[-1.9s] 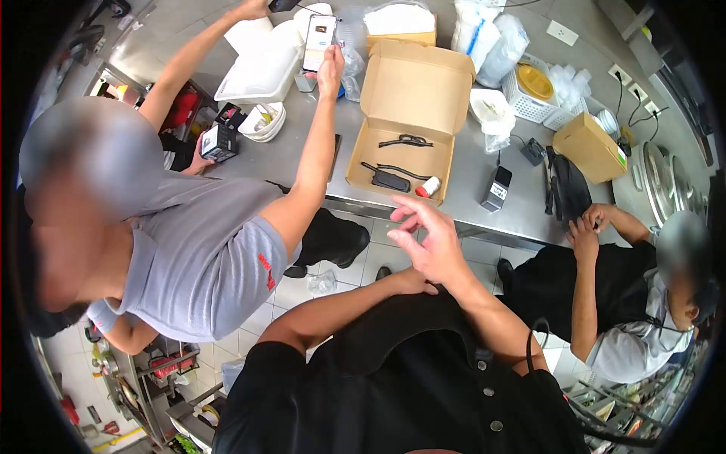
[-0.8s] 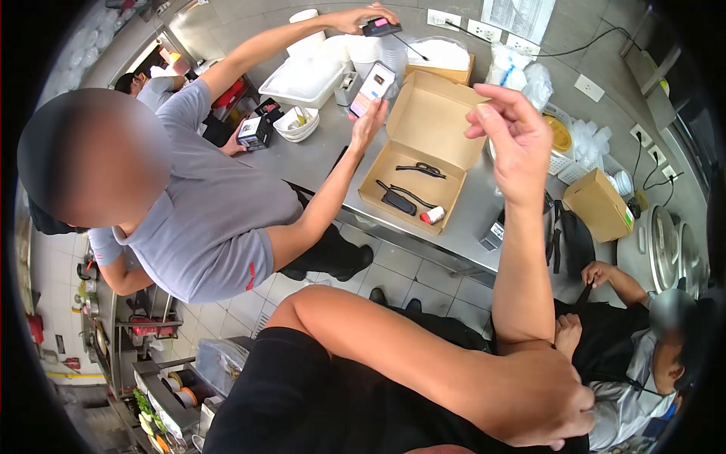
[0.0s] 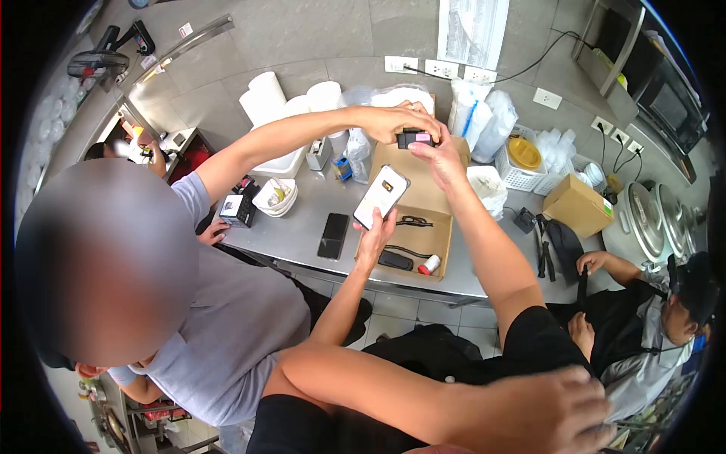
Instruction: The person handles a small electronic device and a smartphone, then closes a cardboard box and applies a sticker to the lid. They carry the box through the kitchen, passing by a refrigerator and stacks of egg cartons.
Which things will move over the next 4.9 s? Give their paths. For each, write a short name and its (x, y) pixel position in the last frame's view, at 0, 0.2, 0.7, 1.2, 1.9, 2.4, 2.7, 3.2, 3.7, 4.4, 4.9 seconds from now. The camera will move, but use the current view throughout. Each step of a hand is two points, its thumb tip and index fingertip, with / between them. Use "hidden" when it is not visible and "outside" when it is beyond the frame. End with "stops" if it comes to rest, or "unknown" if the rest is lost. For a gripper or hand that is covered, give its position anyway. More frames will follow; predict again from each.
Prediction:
small black device with pink label and cable: (414, 138) (425, 145) (455, 153) (452, 153) (450, 155) (449, 157) (450, 158) (448, 158) (445, 158) (447, 162) (449, 167)
left hand: (426, 233)/(439, 213) (534, 296)/(551, 256) (449, 167)/(453, 137) (443, 165)/(449, 138) (442, 166)/(447, 142) (443, 168)/(450, 144) (443, 168)/(450, 145) (441, 167)/(447, 145) (440, 167)/(445, 145) (441, 166)/(444, 149) (444, 174)/(448, 156)
right hand: (412, 144)/(427, 116) (423, 150)/(427, 131) (451, 159)/(449, 138) (449, 156)/(444, 134) (447, 159)/(445, 136) (447, 160)/(445, 137) (448, 161)/(445, 137) (446, 161)/(443, 137) (445, 161)/(442, 140) (473, 126)/(454, 128) (454, 127)/(433, 140)

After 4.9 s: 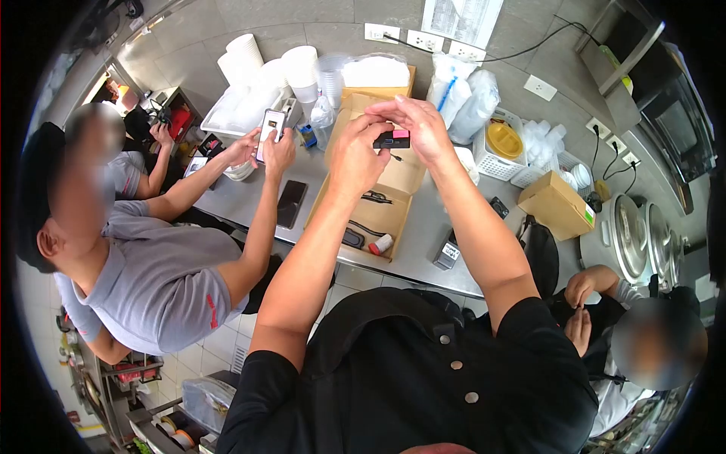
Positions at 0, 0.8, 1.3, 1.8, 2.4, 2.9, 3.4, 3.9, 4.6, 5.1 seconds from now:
brown cardboard box with cartoon sticker: (383, 187) (383, 187) (383, 187) (383, 187) (383, 187) (383, 187) (369, 169) (388, 181) (374, 191) (380, 183)
small black device with pink label and cable: (392, 138) (382, 135) (316, 166) (298, 190) (283, 184) stops
curved black plastic arm: (373, 199) (373, 199) (373, 199) (373, 199) (373, 199) (373, 199) (373, 199) (382, 228) (363, 209) (363, 209)
left hand: (385, 146)/(391, 126) (376, 141)/(380, 121) (314, 177)/(310, 160) (299, 197)/(289, 187) (279, 175)/(269, 168) (279, 189)/(272, 176) (344, 206)/(347, 197) (366, 218)/(369, 214) (338, 158)/(344, 158) (337, 165)/(340, 162)
right hand: (398, 93)/(374, 107) (414, 90)/(386, 97) (439, 168)/(420, 174) (397, 213)/(394, 217) (377, 226)/(372, 221) (408, 171)/(421, 166) (435, 177)/(437, 170) (451, 195)/(453, 187) (443, 213)/(446, 205) (444, 189)/(447, 194)

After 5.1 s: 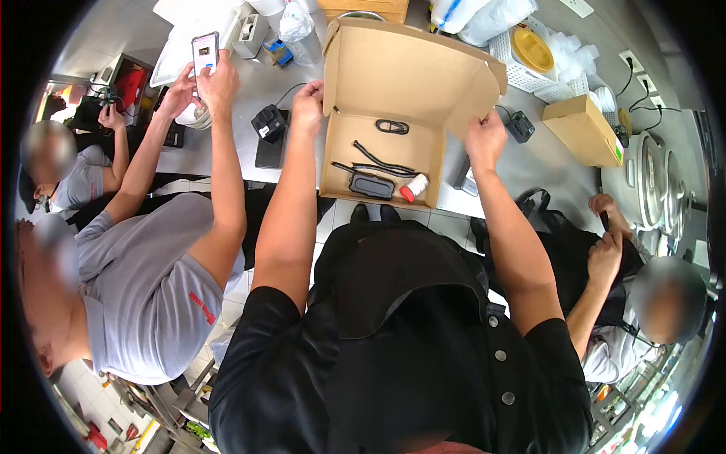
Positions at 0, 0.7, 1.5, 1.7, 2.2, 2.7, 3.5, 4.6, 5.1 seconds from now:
brown cardboard box with cartoon sticker: (399, 117) (399, 101) (390, 116) (389, 119) (384, 125) (387, 126) (375, 146) (398, 96) (403, 90)
left hand: (324, 84)/(327, 78) (323, 94)/(323, 84) (266, 114)/(283, 102) (299, 93)/(282, 66) (313, 90)/(306, 72) (324, 91)/(319, 79) (313, 154)/(315, 141) (326, 49)/(323, 53) (344, 17)/(343, 31)
right hand: (474, 110)/(477, 115) (473, 100)/(477, 110) (454, 135)/(461, 128) (452, 138)/(458, 131) (462, 160)/(463, 144) (486, 144)/(473, 120) (443, 161)/(438, 150) (497, 67)/(477, 72) (414, 153)/(410, 151)

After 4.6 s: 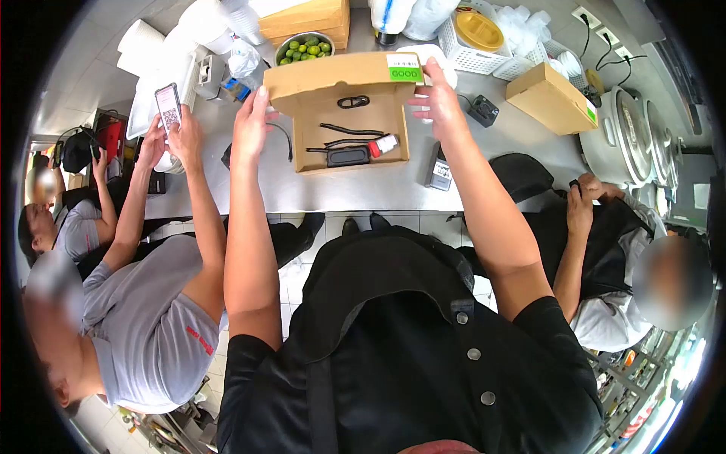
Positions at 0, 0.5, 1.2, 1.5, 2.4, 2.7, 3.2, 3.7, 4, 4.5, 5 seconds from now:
brown cardboard box with cartoon sticker: (347, 109) (354, 101) (356, 118) (355, 125) (341, 141) (341, 140) (345, 149) stops
left hand: (263, 83)/(267, 84) (275, 47)/(282, 60) (281, 60)/(287, 72) (276, 75)/(283, 80) (274, 130)/(283, 112) (286, 155)/(280, 138) (306, 184)/(285, 153) (307, 186)/(292, 179) (305, 184)/(294, 188) (306, 183)/(302, 199) (305, 184)/(293, 182)
right hand: (429, 57)/(416, 67) (371, 160)/(370, 159) (375, 197)/(375, 181) (439, 145)/(437, 145) (426, 125)/(407, 115) (415, 144)/(407, 132) (396, 186)/(408, 152) (396, 188)/(403, 170) (396, 186)/(401, 176) (400, 183)/(401, 175) (401, 183)/(401, 170)

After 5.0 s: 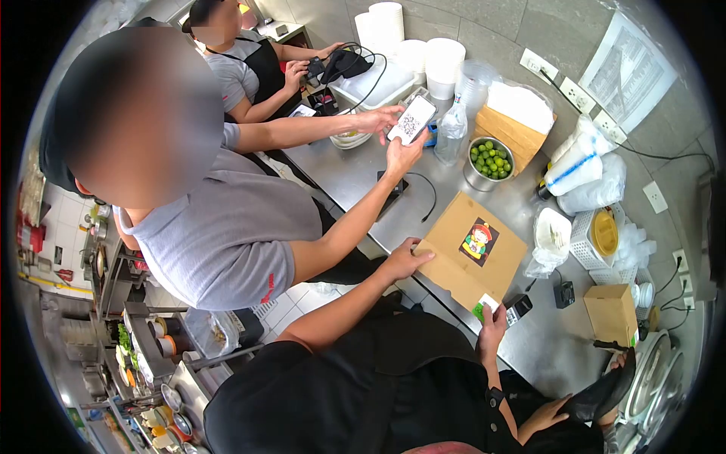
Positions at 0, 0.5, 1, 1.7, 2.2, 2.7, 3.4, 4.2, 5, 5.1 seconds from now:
brown cardboard box with cartoon sticker: (470, 253) (469, 252) (470, 245) (474, 250) (474, 250) (474, 242) (474, 234) (470, 230) (469, 236) (469, 236)
left hand: (431, 251)/(418, 240) (430, 253)/(427, 236) (428, 248)/(427, 236) (434, 250)/(433, 252) (434, 248)/(430, 247) (430, 245)/(430, 232) (442, 247)/(440, 223) (475, 272)/(501, 267) (474, 278)/(499, 272) (473, 289)/(499, 280)
right hand: (487, 305)/(493, 296) (490, 303)/(495, 293) (494, 297)/(500, 284) (504, 297)/(506, 286) (507, 295)/(508, 284) (507, 287)/(509, 277) (508, 279)/(506, 270) (500, 274)/(501, 270) (568, 294)/(578, 294) (529, 292)/(540, 285)

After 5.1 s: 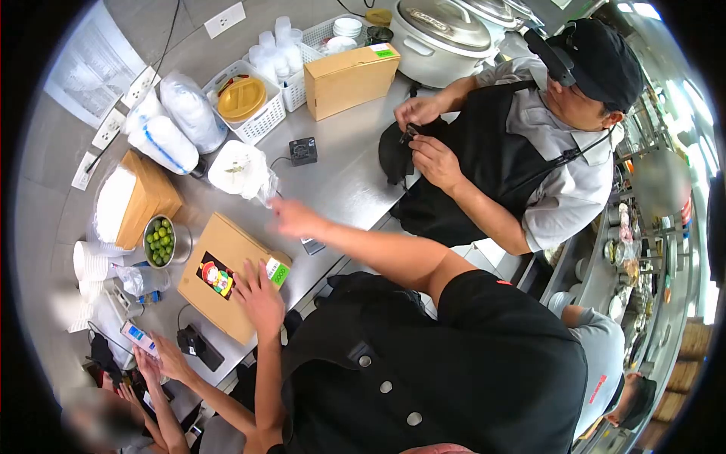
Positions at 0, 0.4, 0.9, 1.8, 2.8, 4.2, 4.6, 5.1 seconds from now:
brown cardboard box with cartoon sticker: (230, 276) (230, 276) (230, 276) (236, 279) (235, 283) (233, 286) (244, 309) (270, 322)
left hand: (270, 286)/(260, 259) (269, 301)/(238, 270) (253, 295)/(227, 277) (227, 318)/(205, 327) (214, 323)/(206, 327) (204, 331)/(202, 308) (208, 360)/(197, 328) (233, 382)/(215, 346)
right hand: (270, 225)/(270, 202) (284, 274)/(265, 240) (232, 242)/(228, 217) (268, 255)/(268, 248) (257, 263)/(261, 264) (274, 284)/(273, 264) (293, 318)/(287, 287) (378, 338)/(375, 330)

